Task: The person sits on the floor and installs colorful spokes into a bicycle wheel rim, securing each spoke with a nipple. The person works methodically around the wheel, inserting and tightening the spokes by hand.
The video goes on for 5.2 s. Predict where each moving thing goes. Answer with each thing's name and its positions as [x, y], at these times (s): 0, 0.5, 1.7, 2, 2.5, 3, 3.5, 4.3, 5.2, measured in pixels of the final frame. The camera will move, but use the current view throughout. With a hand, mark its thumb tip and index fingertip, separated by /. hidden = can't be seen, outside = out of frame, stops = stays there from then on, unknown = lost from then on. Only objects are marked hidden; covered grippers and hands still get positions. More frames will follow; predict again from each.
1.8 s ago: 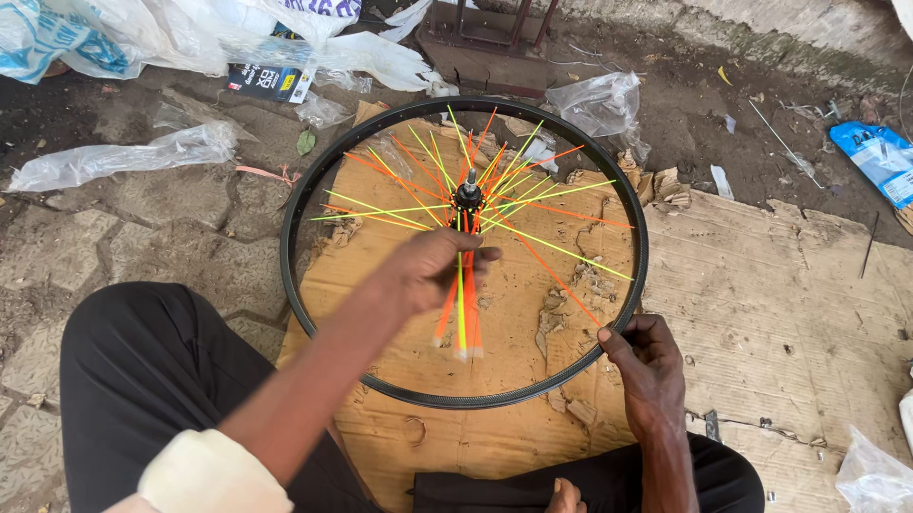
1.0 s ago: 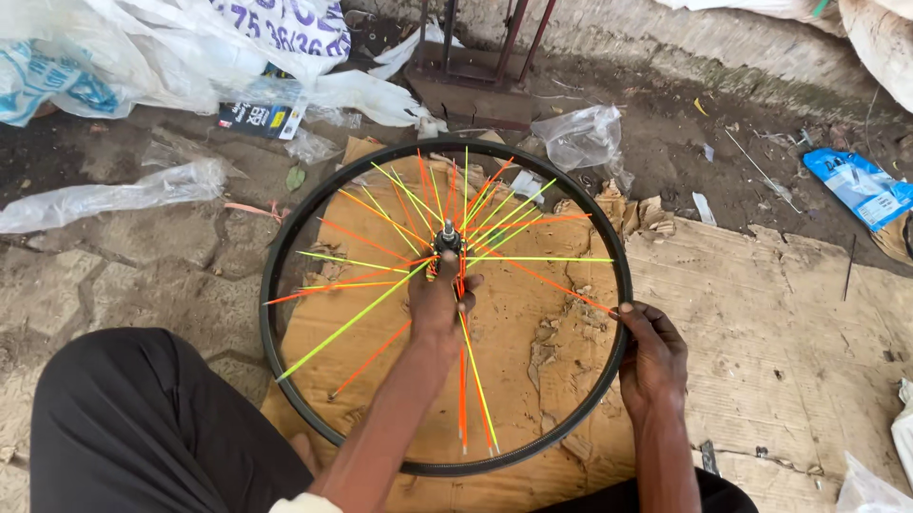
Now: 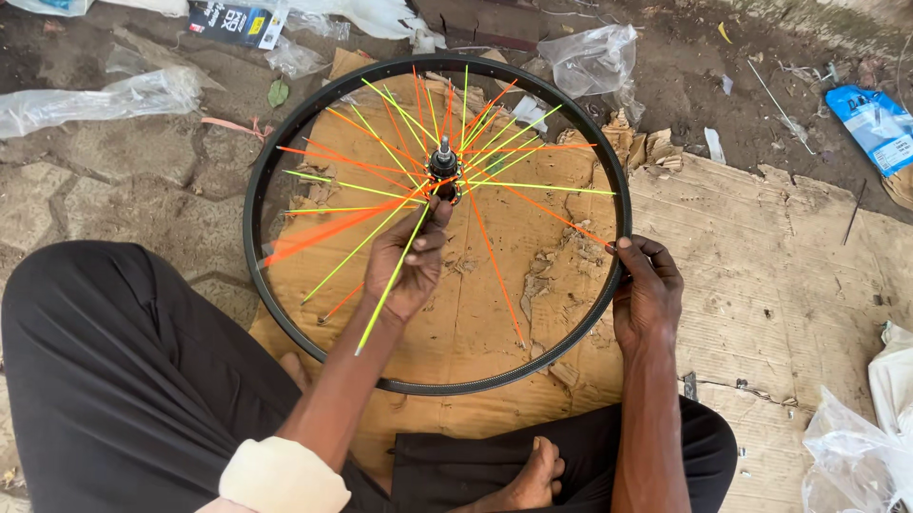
left hand: [417, 207]/[435, 199] [546, 252]/[491, 242] [595, 284]/[589, 261] [601, 293]/[590, 275] [593, 289]/[585, 272] [595, 292]/[582, 277] [596, 288]/[586, 273] [598, 281]/[606, 247] [597, 287]/[589, 235]
right hand: [623, 245]/[629, 240] [628, 243]/[633, 240] [671, 307]/[662, 300] [648, 313]/[646, 299] [619, 313]/[626, 304] [605, 315]/[618, 308] [606, 308]/[615, 299] stops

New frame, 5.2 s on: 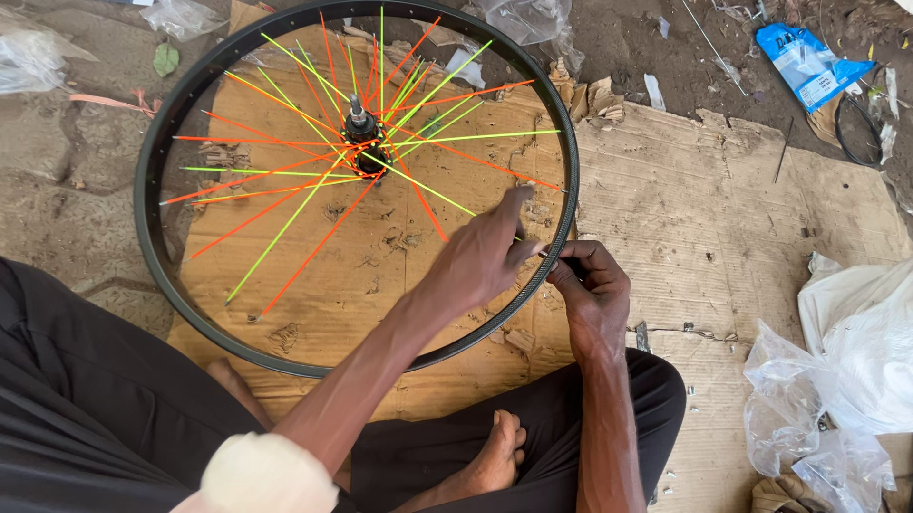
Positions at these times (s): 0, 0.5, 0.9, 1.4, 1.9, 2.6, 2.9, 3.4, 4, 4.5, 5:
hub with orange and yellow spokes: [365, 143] [361, 141] [366, 136] [363, 149] [359, 149] [359, 142] [360, 139] [365, 139] [360, 137] [358, 130] [354, 127]
left hand: [537, 246]/[526, 192] [504, 258]/[503, 266] [530, 235]/[515, 238] [533, 228]/[520, 236] [531, 231]/[516, 241] [537, 229]/[523, 239] [534, 229]/[523, 235] [533, 234]/[522, 238] [543, 228]/[519, 234] [540, 237]/[527, 242] [537, 223]/[515, 242]
right hand: [548, 264]/[554, 255] [581, 258]/[582, 248] [688, 435]/[693, 413] [648, 474]/[651, 464] [768, 420]/[759, 415] [562, 265]/[569, 258] [556, 270]/[568, 263] [553, 265]/[561, 257] [548, 259]/[553, 246] stops

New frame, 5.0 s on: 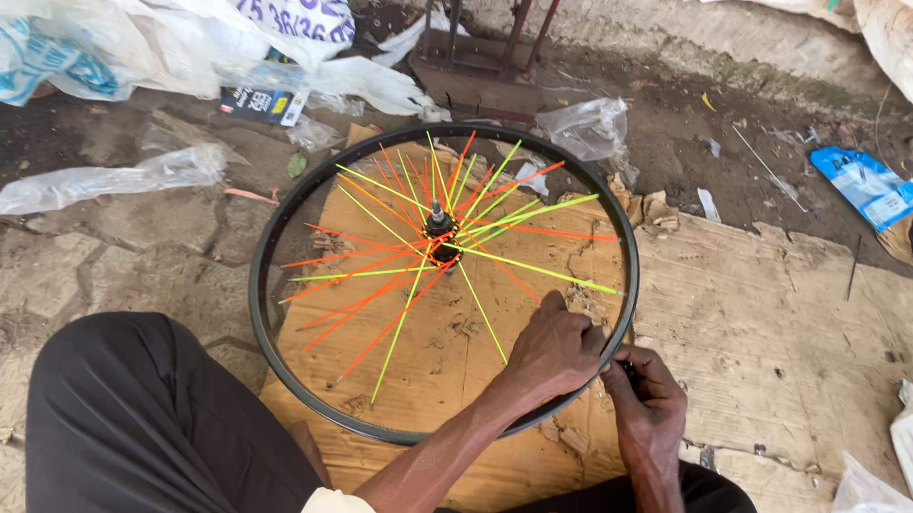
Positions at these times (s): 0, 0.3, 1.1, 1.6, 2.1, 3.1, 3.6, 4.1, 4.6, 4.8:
left hand: [599, 332]/[576, 347] [594, 339]/[584, 342] [591, 345]/[605, 313] [590, 346]/[602, 310] [452, 257]/[438, 226] [428, 199]/[451, 217] [452, 234]/[448, 236] [461, 253]/[456, 264] [440, 256]/[455, 261] [501, 278]/[491, 268]
right hand: [606, 365]/[608, 354] [605, 371]/[605, 359] [601, 373]/[605, 365] [598, 374]/[602, 363] [595, 365]/[594, 369] [591, 363]/[597, 355] [633, 322]/[628, 304] [640, 324]/[642, 312] [616, 334]/[613, 340] [613, 338]/[610, 342]

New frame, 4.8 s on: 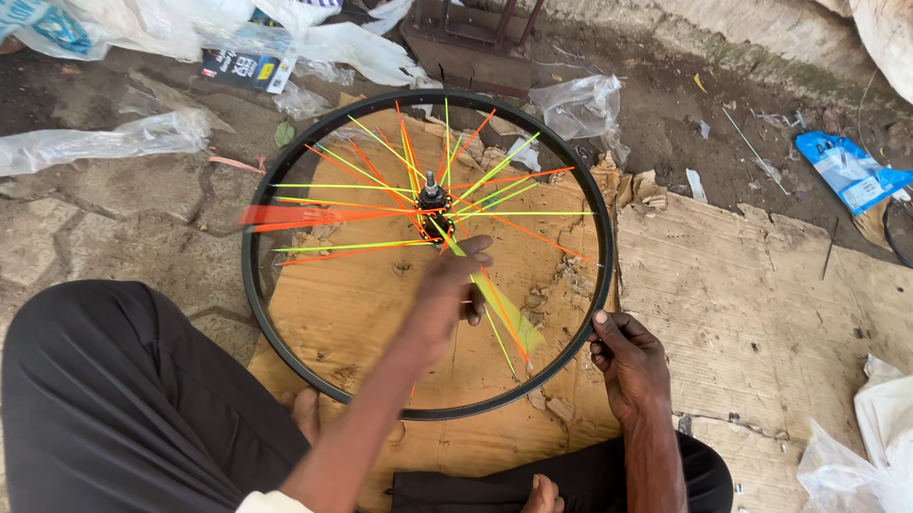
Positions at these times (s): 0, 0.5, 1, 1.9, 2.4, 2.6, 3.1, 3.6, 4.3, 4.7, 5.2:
left hand: [489, 259]/[479, 249] [554, 316]/[569, 300] [567, 314]/[572, 299] [569, 313]/[575, 299] [576, 310]/[571, 296] [579, 303]/[571, 291] [577, 302]/[568, 289] [579, 303]/[570, 288] [589, 302]/[591, 269] [583, 301]/[588, 277] [589, 303]/[592, 270]
right hand: [599, 317]/[596, 322] [606, 324]/[602, 330] [614, 330]/[609, 319] [592, 343]/[601, 339] [603, 328]/[612, 319] [600, 330]/[602, 319] [597, 328]/[599, 320] [597, 325]/[601, 315] [596, 324]/[600, 314] [593, 329]/[595, 320] [601, 323]/[604, 313]

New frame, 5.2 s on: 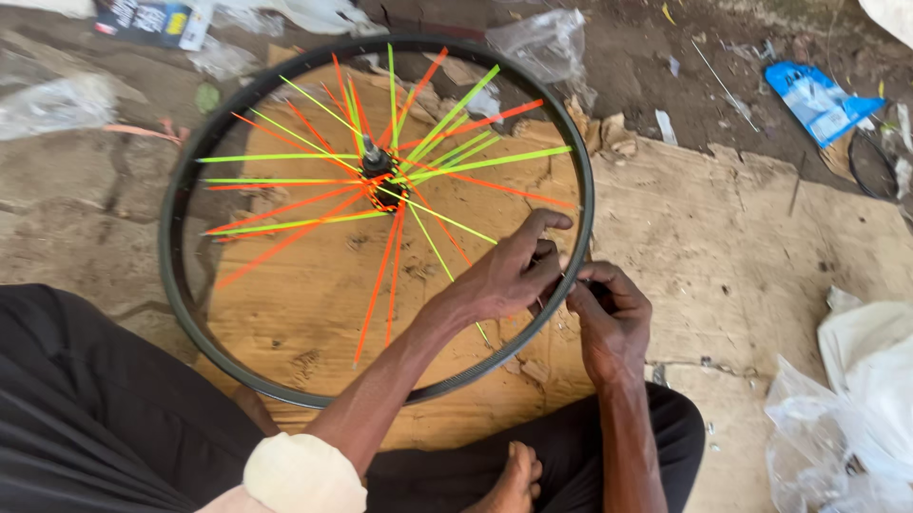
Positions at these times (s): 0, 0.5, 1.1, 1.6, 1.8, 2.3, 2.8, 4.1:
left hand: [557, 265]/[559, 229] [535, 346]/[519, 309] [547, 269]/[554, 260] [546, 280]/[554, 249] [556, 286]/[554, 248] [543, 272]/[552, 250] [561, 259]/[550, 264] [555, 266]/[543, 251]
right hand: [570, 285]/[573, 274] [569, 281]/[573, 271] [602, 297]/[598, 292] [573, 291]/[579, 282] [567, 298]/[576, 289] [565, 295]/[575, 286] [571, 287]/[581, 282] [569, 291]/[560, 266]

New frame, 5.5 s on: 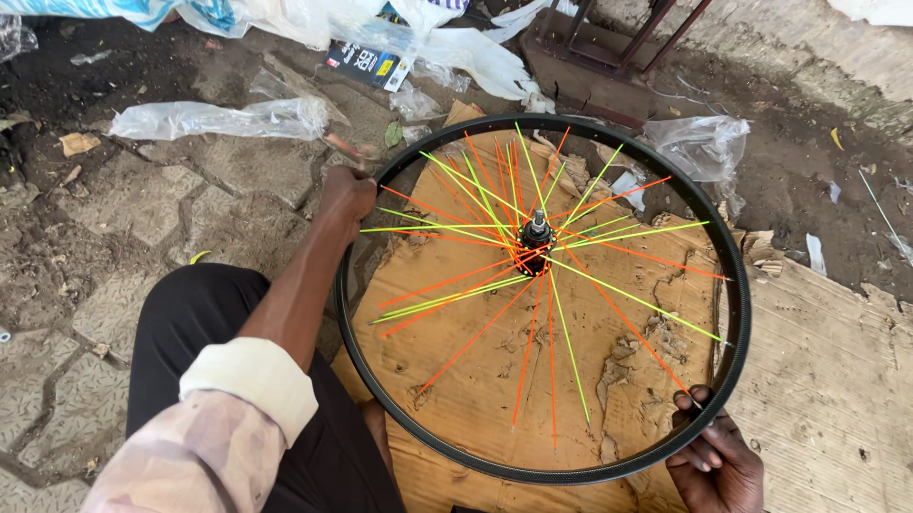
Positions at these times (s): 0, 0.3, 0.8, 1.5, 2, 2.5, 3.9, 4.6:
black bicycle wheel rim: [544, 299] [542, 294] [539, 298] [533, 294] [527, 272] stops
left hand: [374, 184]/[374, 179] [376, 180]/[372, 178] [394, 152]/[399, 148] [423, 163]/[411, 148] [681, 365]/[677, 350] [689, 368]/[698, 363] [693, 376]/[709, 349] [694, 384]/[712, 330]
right hand: [707, 424]/[697, 398] [701, 420]/[689, 389] [702, 427]/[688, 394] [708, 428]/[694, 397] [697, 406]/[687, 378] [697, 398]/[701, 392] stops

